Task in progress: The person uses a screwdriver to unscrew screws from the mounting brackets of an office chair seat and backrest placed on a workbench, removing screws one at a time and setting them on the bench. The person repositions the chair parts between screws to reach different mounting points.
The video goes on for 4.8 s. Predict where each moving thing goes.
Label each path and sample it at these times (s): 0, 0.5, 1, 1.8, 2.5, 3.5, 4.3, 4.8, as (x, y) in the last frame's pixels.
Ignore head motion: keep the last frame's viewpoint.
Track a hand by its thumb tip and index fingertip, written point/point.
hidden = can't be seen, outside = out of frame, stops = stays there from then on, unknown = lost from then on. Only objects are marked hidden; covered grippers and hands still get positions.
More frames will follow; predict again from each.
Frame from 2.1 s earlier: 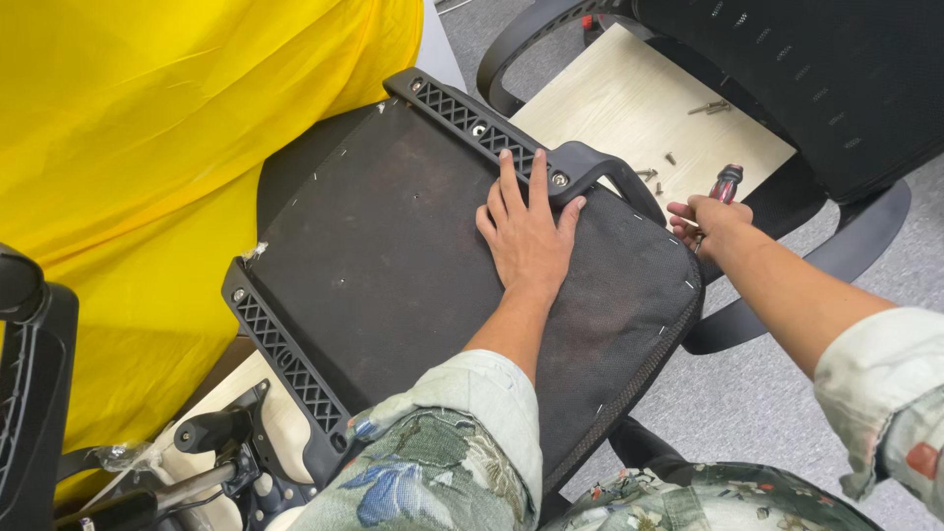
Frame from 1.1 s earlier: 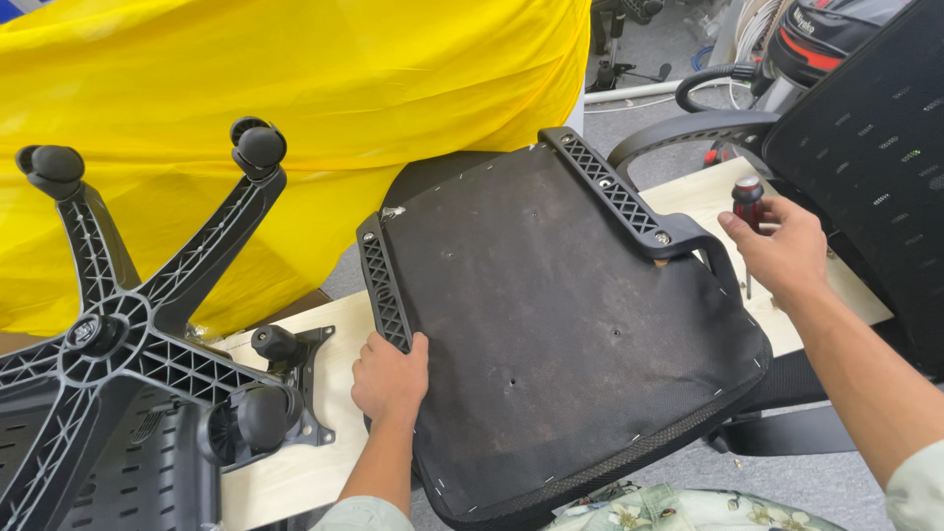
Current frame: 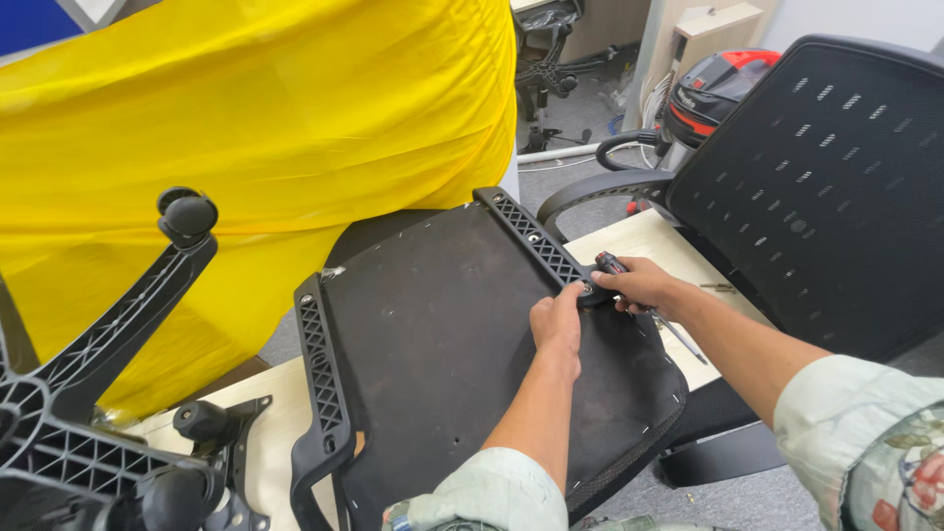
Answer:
black chair seat with armrests: (465, 361) (469, 349) (469, 349) (471, 351) (472, 352) (475, 348) stops
red and black screwdriver: (642, 298) (636, 303) (633, 302) (598, 282) (594, 287) (613, 347) (603, 339) (611, 332)
left hand: (582, 283)/(576, 307) (585, 262)/(586, 271) (584, 284)/(579, 286) (548, 287)/(573, 286) (552, 269)/(549, 300) (549, 271)/(572, 288) (580, 292)/(556, 288) (592, 292)/(588, 288)
right hand: (593, 276)/(599, 282) (594, 275)/(598, 287) (593, 285)/(599, 288) (582, 292)/(592, 292) (579, 297)/(588, 288) (591, 290)/(602, 311) (588, 286)/(599, 301) (591, 286)/(604, 300)

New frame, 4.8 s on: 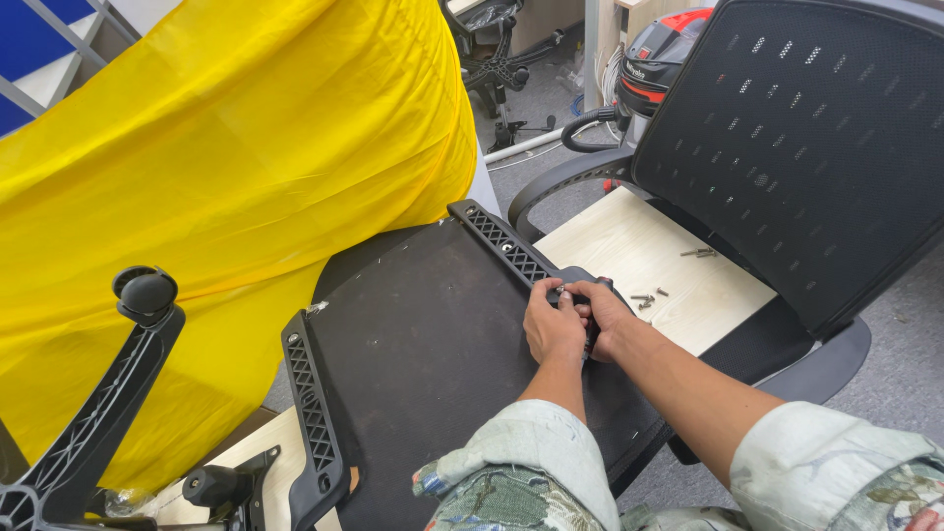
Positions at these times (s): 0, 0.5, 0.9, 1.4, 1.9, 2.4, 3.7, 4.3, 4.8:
black chair seat with armrests: (457, 372) (459, 371) (457, 370) (465, 367) (466, 359) (485, 357) (485, 357) (478, 356) (476, 374)
red and black screwdriver: (594, 327) (609, 335) (602, 331) (595, 304) (619, 260) (737, 341) (689, 351) (654, 315) (660, 327)
left hand: (565, 293)/(561, 289) (557, 287)/(558, 292) (551, 287)/(558, 294) (540, 287)/(554, 284) (547, 292)/(518, 285) (525, 297)/(526, 297) (525, 300)/(528, 299) (534, 313)/(544, 318) (443, 389)/(437, 388)
right hand: (567, 284)/(582, 296) (570, 289)/(583, 310) (559, 291)/(566, 293) (559, 290)/(565, 296) (580, 238)/(591, 242) (705, 317)/(709, 320) (661, 325)/(663, 326) (592, 283)/(618, 309) (604, 294)/(627, 318)

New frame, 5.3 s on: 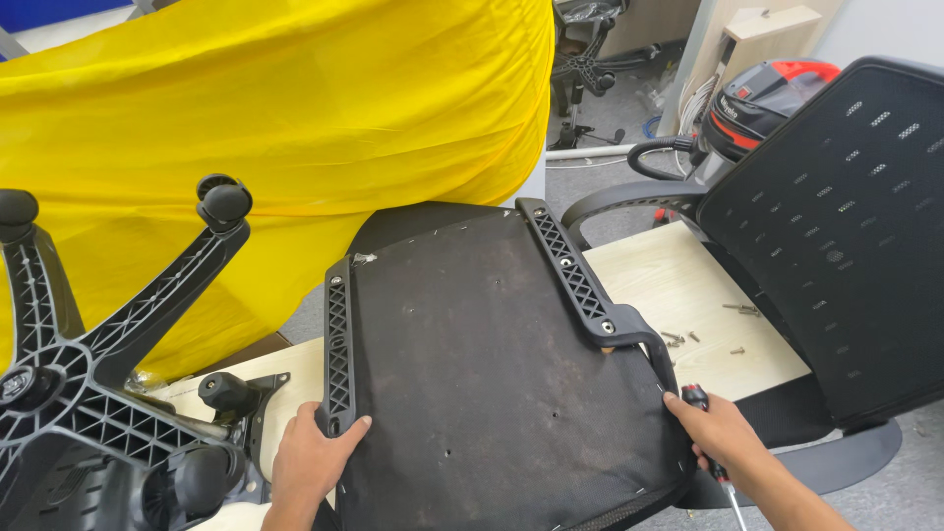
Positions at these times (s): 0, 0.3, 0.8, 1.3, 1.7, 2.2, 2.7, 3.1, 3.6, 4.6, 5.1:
black chair seat with armrests: (494, 372) (483, 372) (484, 377) (481, 377) (477, 378) (488, 366) (495, 369) (497, 369) (493, 366) (484, 362) (495, 347)
red and black screwdriver: (714, 457) (714, 483) (721, 498) (596, 320) (473, 302) (482, 288) (553, 183) (515, 155) (331, 256) (663, 289) (651, 243)
left hand: (366, 421)/(312, 407) (364, 418)/(319, 411) (351, 410)/(347, 422) (348, 411)/(347, 432) (351, 420)/(349, 446) (355, 429)/(357, 467) (353, 438)/(356, 471) (358, 442)/(356, 475) (365, 444)/(356, 469) (350, 439)/(355, 464) (312, 355)/(326, 393)
right hand: (668, 396)/(686, 425) (666, 419)/(694, 453) (669, 435)/(698, 470) (577, 334)/(598, 312) (460, 322)/(467, 301) (470, 302)/(471, 282) (549, 173)/(562, 160) (512, 137)/(527, 127) (320, 248)/(330, 234) (588, 274)/(629, 282) (597, 234)/(608, 230)

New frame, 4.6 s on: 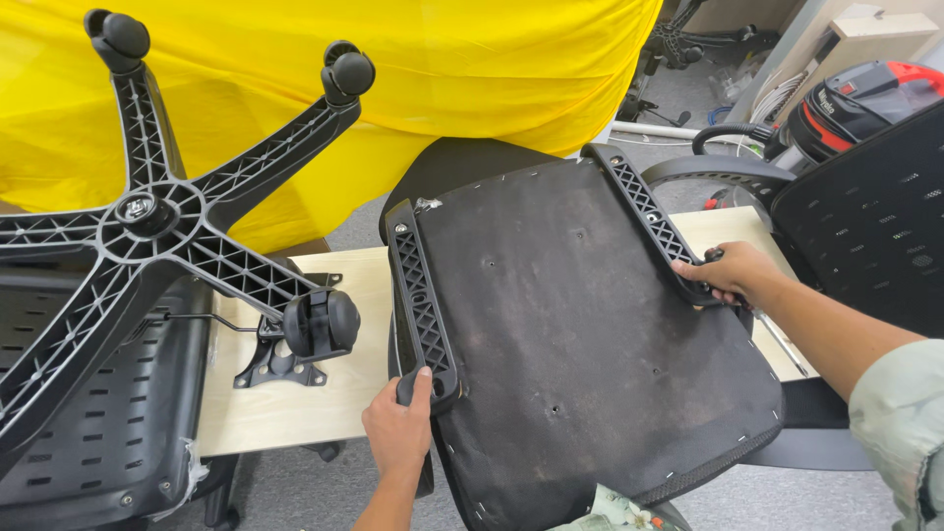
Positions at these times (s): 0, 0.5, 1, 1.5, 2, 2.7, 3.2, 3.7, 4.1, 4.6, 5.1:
black chair seat with armrests: (575, 327) (571, 320) (568, 321) (564, 320) (579, 298) (565, 278) (562, 299) (575, 303) (580, 298) (585, 303) (581, 307)
red and black screwdriver: (749, 302) (736, 256) (725, 268) (745, 312) (794, 325) hidden hidden (746, 345) (783, 252) (786, 236) (610, 321)
left hand: (426, 368)/(419, 393) (395, 281)/(390, 321) (398, 256)/(382, 277) (392, 263)/(387, 312) (404, 261)/(408, 309) (341, 272)/(375, 267) (339, 279)/(391, 289) (347, 269)/(399, 285) (371, 259)/(408, 273) (377, 249)/(421, 275) (373, 251)/(417, 272)
right hand: (673, 270)/(713, 288) (682, 234)/(692, 233) (668, 235)/(668, 254) (667, 214)/(681, 247) (726, 174)/(702, 213) (749, 226)/(725, 230) (747, 243)/(729, 262) (759, 247)/(743, 273) (785, 212)/(776, 244) (801, 201)/(812, 212) (641, 331)/(604, 348)

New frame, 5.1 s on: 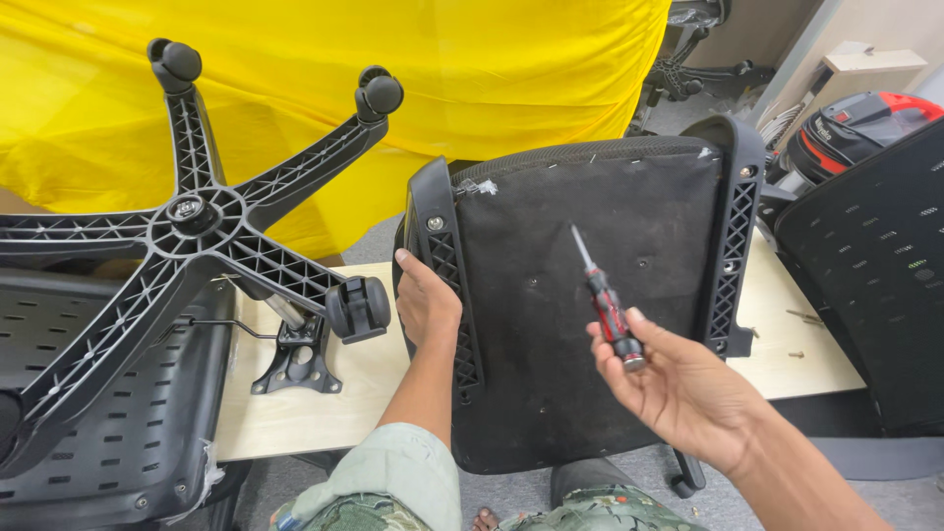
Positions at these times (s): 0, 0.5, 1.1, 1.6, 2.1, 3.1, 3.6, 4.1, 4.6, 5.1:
red and black screwdriver: (608, 307) (519, 341) (474, 308) (472, 306) (478, 287) (489, 283) (485, 293) (475, 326) (480, 318) (491, 306)
left hand: (399, 251)/(435, 274) (391, 259)/(434, 282) (391, 260)/(436, 287) (393, 259)/(437, 284) (405, 255)/(441, 290) (407, 253)/(418, 266) (481, 242)/(415, 241) (475, 234)/(435, 251) (468, 233)/(430, 252) (467, 234)/(431, 251)
right hand: (634, 313)/(603, 330) (505, 304)/(498, 342) (459, 269)/(453, 308) (456, 267)/(449, 295) (469, 249)/(444, 265) (457, 247)/(466, 273) (468, 249)/(450, 281) (457, 280)/(442, 320) (469, 269)/(451, 299) (470, 261)/(460, 302)

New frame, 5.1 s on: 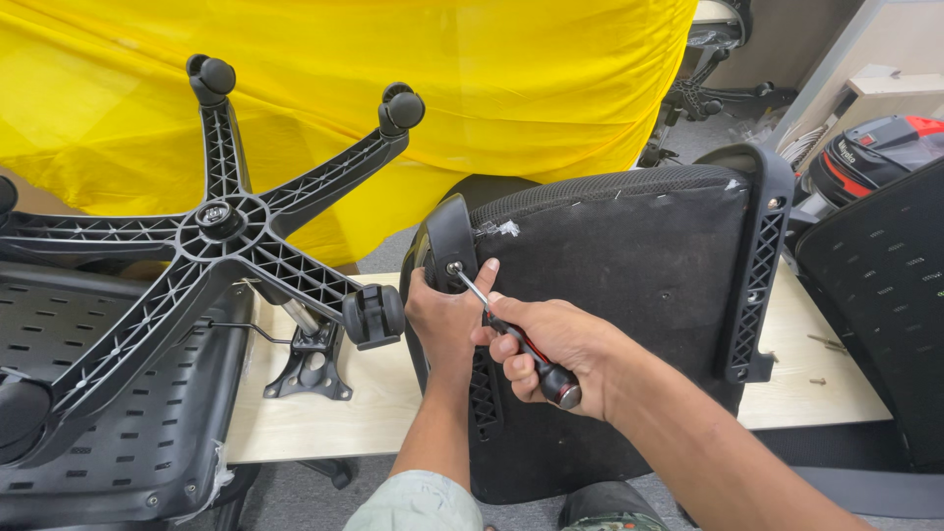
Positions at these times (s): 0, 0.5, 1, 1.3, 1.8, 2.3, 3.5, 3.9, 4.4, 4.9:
red and black screwdriver: (516, 342) (513, 306) (510, 343) (530, 319) (515, 337) (524, 320) (531, 305) (532, 308) (535, 295) (514, 322)
left hand: (491, 262)/(454, 277) (494, 261)/(453, 274) (494, 259)/(448, 274) (492, 258)/(448, 271) (496, 262)/(444, 272) (494, 262)/(443, 266) (498, 260)/(448, 259) (493, 262)/(434, 257) (435, 257)/(436, 291) (462, 242)/(472, 262)
right hand: (497, 294)/(484, 336) (495, 302)/(541, 348) (503, 309)/(486, 330) (511, 284)/(499, 301) (485, 308)/(469, 304) (498, 288)/(493, 300) (507, 273)/(497, 278) (497, 288)/(482, 275) (519, 268)/(497, 274) (490, 288)/(479, 281)

